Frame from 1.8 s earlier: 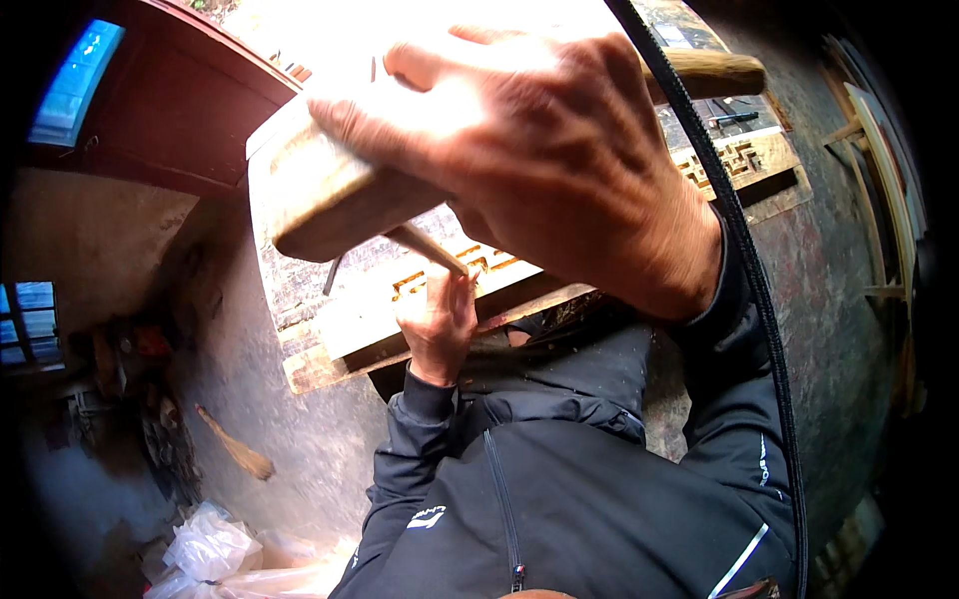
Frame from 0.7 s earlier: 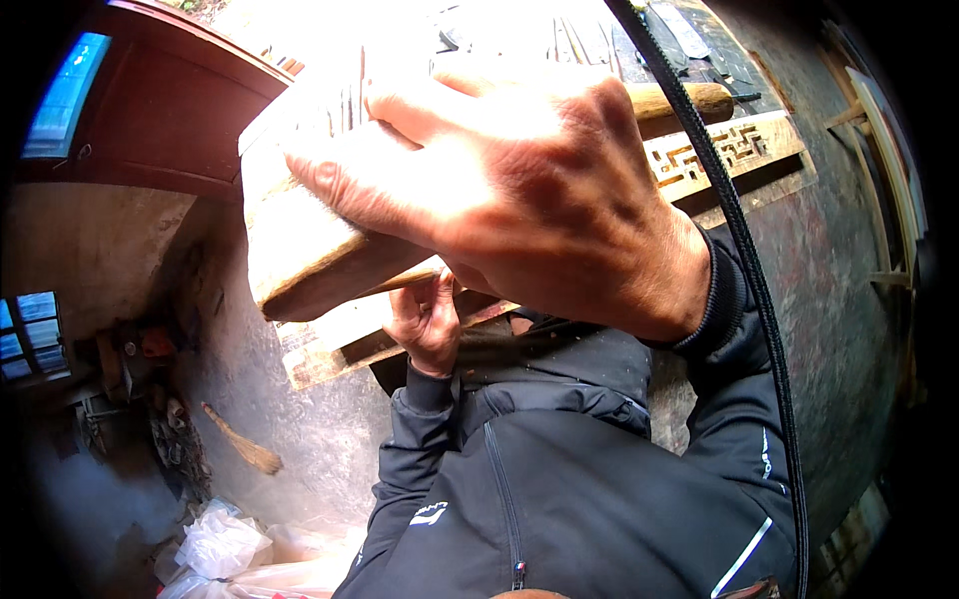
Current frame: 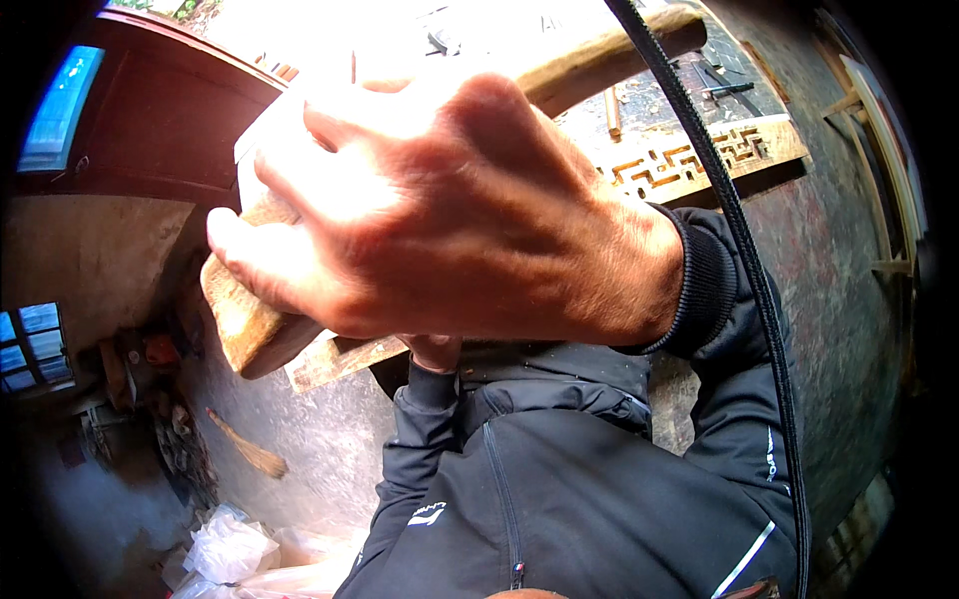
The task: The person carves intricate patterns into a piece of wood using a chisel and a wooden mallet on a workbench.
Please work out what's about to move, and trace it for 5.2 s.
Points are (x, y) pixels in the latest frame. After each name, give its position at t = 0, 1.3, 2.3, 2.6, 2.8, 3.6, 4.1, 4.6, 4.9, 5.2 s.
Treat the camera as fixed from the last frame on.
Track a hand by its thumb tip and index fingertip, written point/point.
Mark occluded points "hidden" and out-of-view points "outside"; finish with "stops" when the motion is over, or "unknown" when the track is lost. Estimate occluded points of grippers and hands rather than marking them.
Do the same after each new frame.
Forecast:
wooden mallet: (285, 299) (235, 241) (359, 199) (360, 205) (360, 208) (335, 151) (338, 204) (433, 135) (465, 135) (497, 125)
long wooden-handled chisel: hidden (317, 253) (389, 263) (392, 268) (400, 263) (422, 212) (441, 235) (349, 272) (349, 274) (365, 229)
left hand: (451, 285)/(417, 272) (451, 275)/(437, 255) (431, 260)/(421, 256) (438, 261)/(425, 257) (441, 264)/(432, 256) (460, 253)/(449, 245) (467, 258)/(455, 255) (430, 264)/(417, 255) (430, 261)/(405, 252) (445, 266)/(410, 247)
right hand: (330, 251)/(300, 222) (349, 211)/(259, 178) (389, 179)/(273, 159) (400, 170)/(280, 154) (402, 166)/(277, 152) (376, 116)/(227, 120) (399, 132)/(267, 124) (493, 116)/(382, 72) (513, 123)/(415, 66) (510, 150)/(454, 69)

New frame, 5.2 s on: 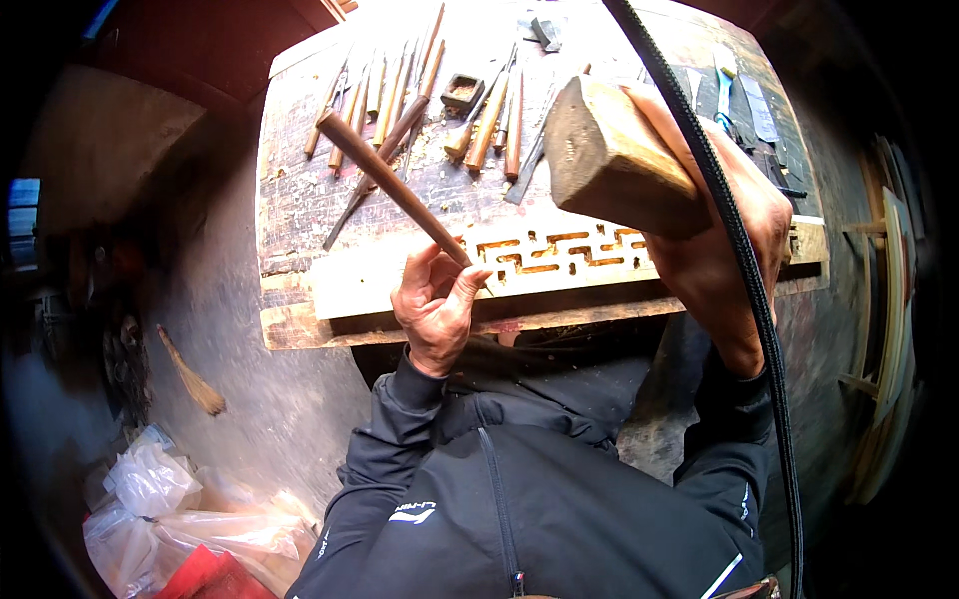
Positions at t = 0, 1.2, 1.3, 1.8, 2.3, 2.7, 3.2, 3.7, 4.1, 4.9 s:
wooden mallet: (637, 168) (676, 232) (670, 228) (645, 220) (615, 197) (540, 29) (536, 76) (523, 107) (528, 78) (477, 66)
long wooden-handled chisel: (405, 199) (388, 220) (392, 214) (396, 207) (406, 201) (433, 219) (405, 229) (415, 217) (408, 196) (417, 197)
left hand: (479, 267)/(448, 235) (472, 262)/(457, 240) (472, 262)/(459, 241) (472, 260)/(464, 239) (478, 262)/(472, 238) (479, 265)/(482, 248) (477, 267)/(473, 248) (474, 261)/(470, 239) (472, 256)/(471, 234) (485, 266)/(481, 249)
right hand: (626, 192)/(632, 94) (659, 256)/(679, 180) (655, 254)/(674, 178) (628, 243)/(645, 162) (627, 221)/(616, 131) (549, 86)/outside (468, 101)/outside (509, 121)/(454, 27) (539, 92)/(503, 5) (486, 61)/(429, 6)

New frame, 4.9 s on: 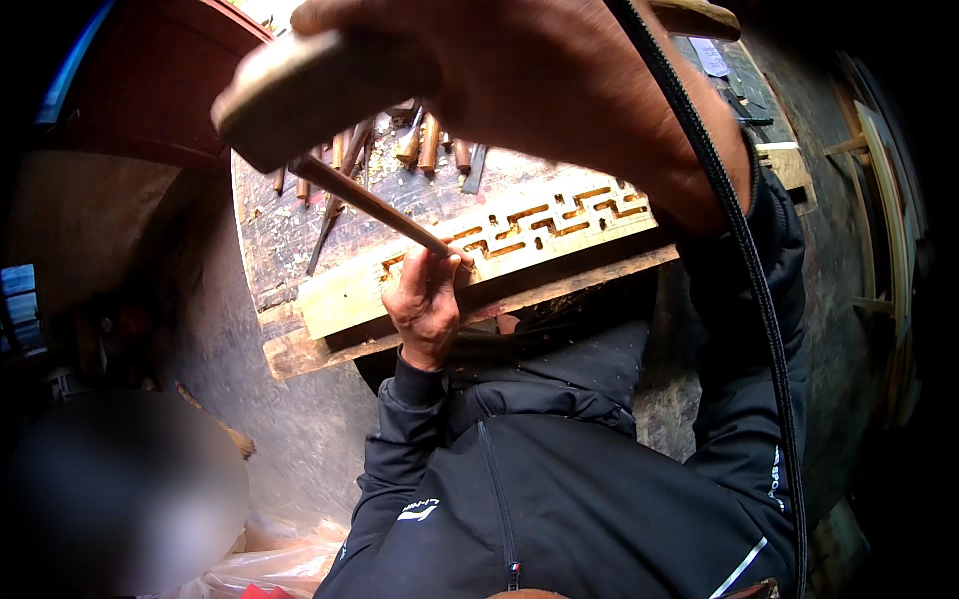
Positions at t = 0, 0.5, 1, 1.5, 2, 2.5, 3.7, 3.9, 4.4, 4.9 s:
wooden mallet: (360, 82) (367, 137) (522, 104) (544, 113) (544, 116) (535, 124) (384, 139) (404, 172) (477, 149) (466, 151)
long wooden-handled chisel: (378, 208) (395, 226) (354, 250) (371, 284) (366, 268) (365, 267) (424, 228) (440, 232) (366, 252) (371, 254)
left hand: (456, 260)/(447, 244) (455, 271)/(447, 259) (445, 265)/(430, 261) (455, 273)/(442, 257) (456, 272)/(440, 262) (455, 271)/(441, 261) (466, 262)/(458, 255) (467, 261)/(457, 254) (448, 264)/(444, 259) (455, 265)/(452, 259)
right hand: (368, 75)/(304, 47) (392, 75)/(338, 51) (522, 138)/(498, 46) (543, 150)/(540, 64) (548, 156)/(540, 71) (546, 156)/(524, 73) (422, 89)/(318, 34) (481, 113)/(348, 50) (520, 154)/(433, 72) (501, 167)/(429, 71)

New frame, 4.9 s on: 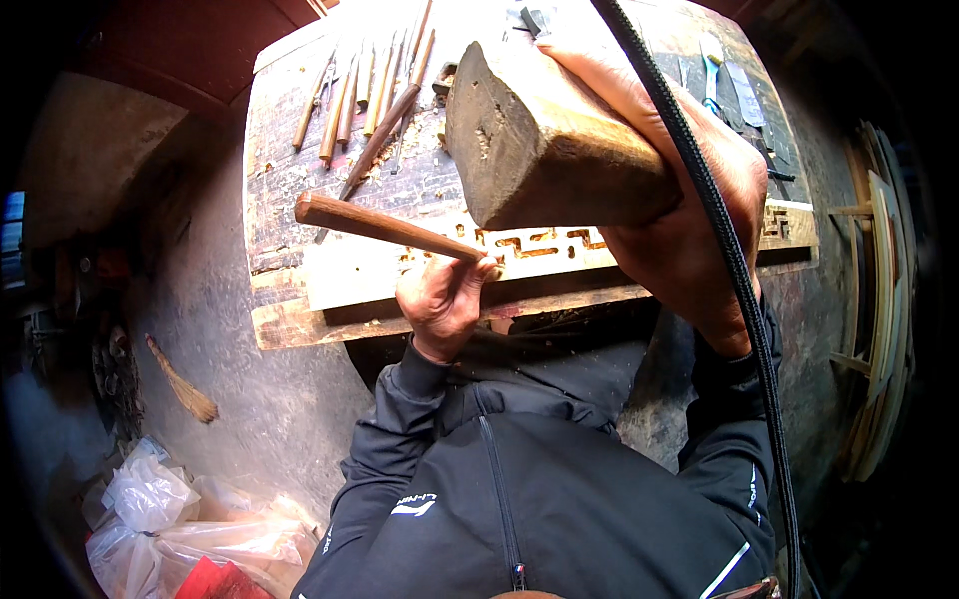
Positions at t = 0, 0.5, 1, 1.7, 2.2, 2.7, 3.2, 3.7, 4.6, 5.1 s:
wooden mallet: (569, 150) (558, 157) (533, 175) (468, 144) (527, 156) (617, 89) (635, 132) (601, 144) (680, 133) (626, 168)
long wooden-handled chisel: (396, 231) (398, 233) (373, 237) (427, 237) (475, 239) (444, 211) (378, 220) (458, 211) (393, 194) (382, 209)
left hand: (483, 258)/(480, 252) (482, 259)/(480, 252) (483, 259)/(480, 254) (499, 259)/(488, 254) (499, 263)/(491, 258) (488, 249)/(482, 245) (481, 251)/(471, 253) (499, 253)/(482, 248) (478, 240)/(472, 232) (466, 247)/(457, 224)
right hand: (589, 174)/(565, 59) (588, 175)/(551, 69) (575, 171)/(517, 62) (498, 109)/(449, 24) (590, 114)/(519, 12) (614, 121)/(612, 6) (616, 174)/(639, 54) (617, 167)/(610, 54) (634, 154)/(693, 45) (621, 185)/(649, 95)

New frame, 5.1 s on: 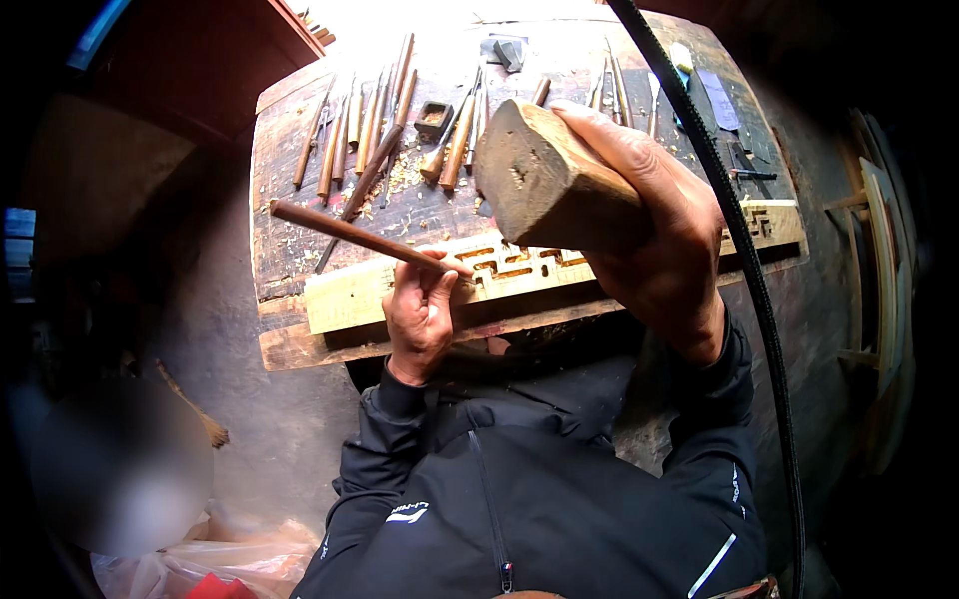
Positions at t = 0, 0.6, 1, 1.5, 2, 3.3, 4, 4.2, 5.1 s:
wooden mallet: (566, 187) (518, 191) (438, 92) (402, 256) (483, 201) (495, 173) (462, 224) (445, 227) (517, 208)
long wooden-handled chisel: (372, 241) (361, 210) (395, 266) (406, 265) (417, 265) (362, 256) (406, 295) (416, 290) (336, 288)
left hand: (449, 272)/(440, 252) (461, 278)/(457, 260) (463, 283)/(458, 275) (454, 279)/(460, 275) (446, 279)/(442, 266) (440, 275)/(431, 262) (465, 297)/(456, 284) (467, 302)/(464, 284) (432, 275)/(425, 261)
right hand: (568, 203)/(576, 118) (542, 201)/(515, 107) (456, 70)/outside (438, 158)/(440, 132) (526, 194)/(460, 103) (528, 164)/(474, 66) (519, 196)/(447, 108) (517, 191)/(462, 115) (554, 174)/(522, 111)

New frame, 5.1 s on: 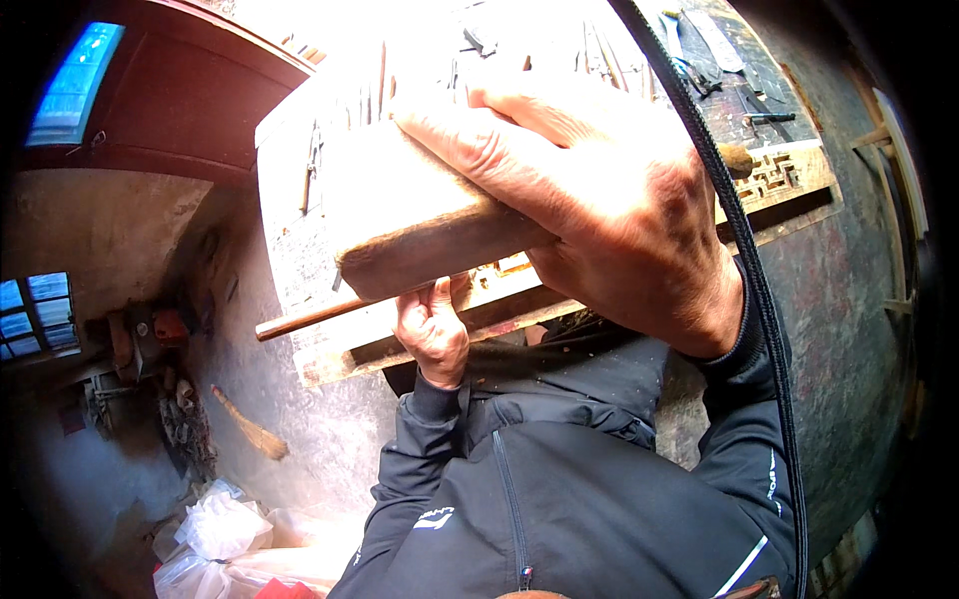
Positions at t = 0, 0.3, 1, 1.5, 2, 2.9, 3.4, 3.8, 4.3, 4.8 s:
wooden mallet: (457, 217) (458, 219) (450, 206) (286, 110) (271, 197) (396, 185) (387, 187) (389, 186) (332, 217) (292, 272)
long wooden-handled chisel: (348, 305) (345, 305) (364, 294) (363, 257) (385, 238) (362, 294) (360, 291) (362, 291) (361, 289) (349, 286)
left hand: (440, 278)/(431, 265) (437, 278)/(428, 266) (438, 277)/(435, 267) (437, 268)/(436, 260) (463, 263)/(459, 251) (439, 275)/(428, 260) (440, 275)/(431, 260) (439, 277)/(431, 259) (439, 278)/(433, 266) (436, 288)/(432, 263)
right hand: (500, 167)/(427, 115) (502, 160)/(435, 123) (527, 185)/(415, 106) (372, 119)/(296, 101) (343, 154)/(291, 144) (462, 157)/(355, 108) (453, 162)/(341, 113) (425, 188)/(328, 145) (380, 218)/(296, 174) (372, 247)/(314, 204)

